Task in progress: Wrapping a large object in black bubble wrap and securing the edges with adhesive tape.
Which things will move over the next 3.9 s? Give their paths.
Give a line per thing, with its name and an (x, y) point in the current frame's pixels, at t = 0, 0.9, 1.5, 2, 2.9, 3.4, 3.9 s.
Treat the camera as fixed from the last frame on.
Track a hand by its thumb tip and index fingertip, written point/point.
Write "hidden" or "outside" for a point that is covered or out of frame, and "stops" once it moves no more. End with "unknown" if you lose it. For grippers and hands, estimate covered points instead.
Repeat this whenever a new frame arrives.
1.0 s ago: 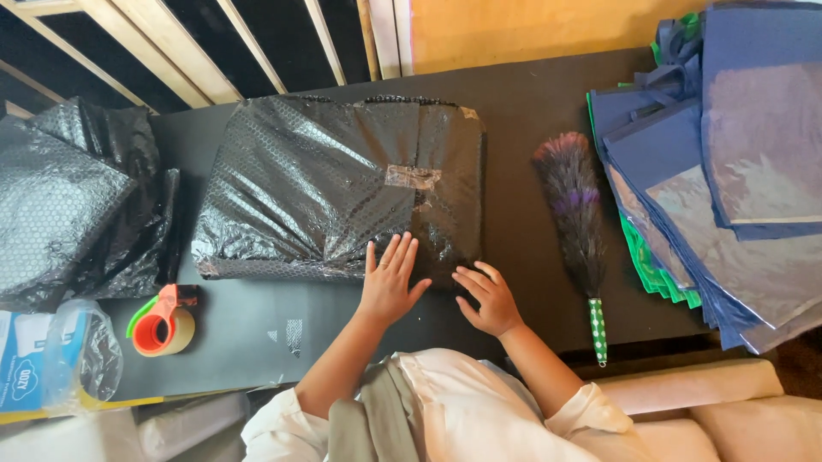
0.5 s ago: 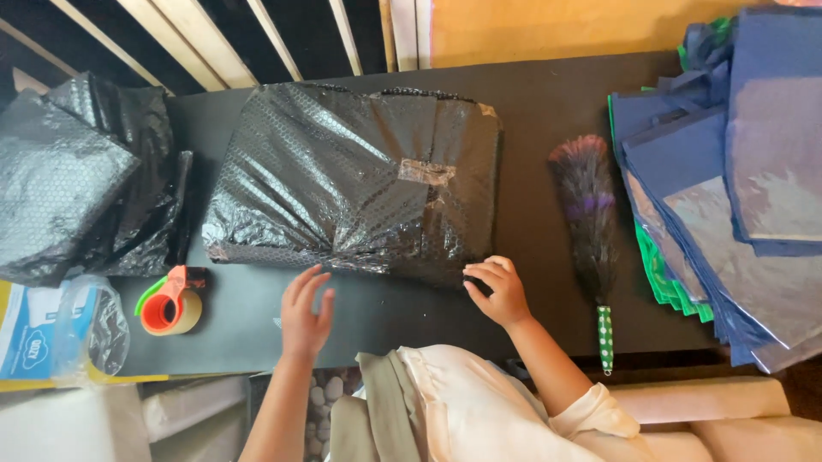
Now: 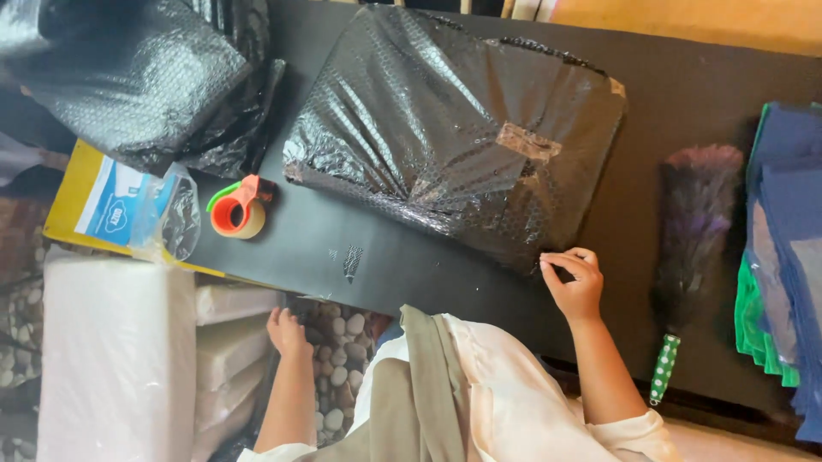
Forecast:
short strip of clear adhesive tape: hidden (309, 307) (312, 324) (315, 326) (531, 255) (529, 257) (536, 254)
left hand: (286, 310)/(276, 309) (307, 308)/(306, 313) (310, 333)/(309, 343) (300, 317)/(301, 311) (518, 256)/(519, 249) (520, 248)/(530, 236) (534, 246)/(550, 233)

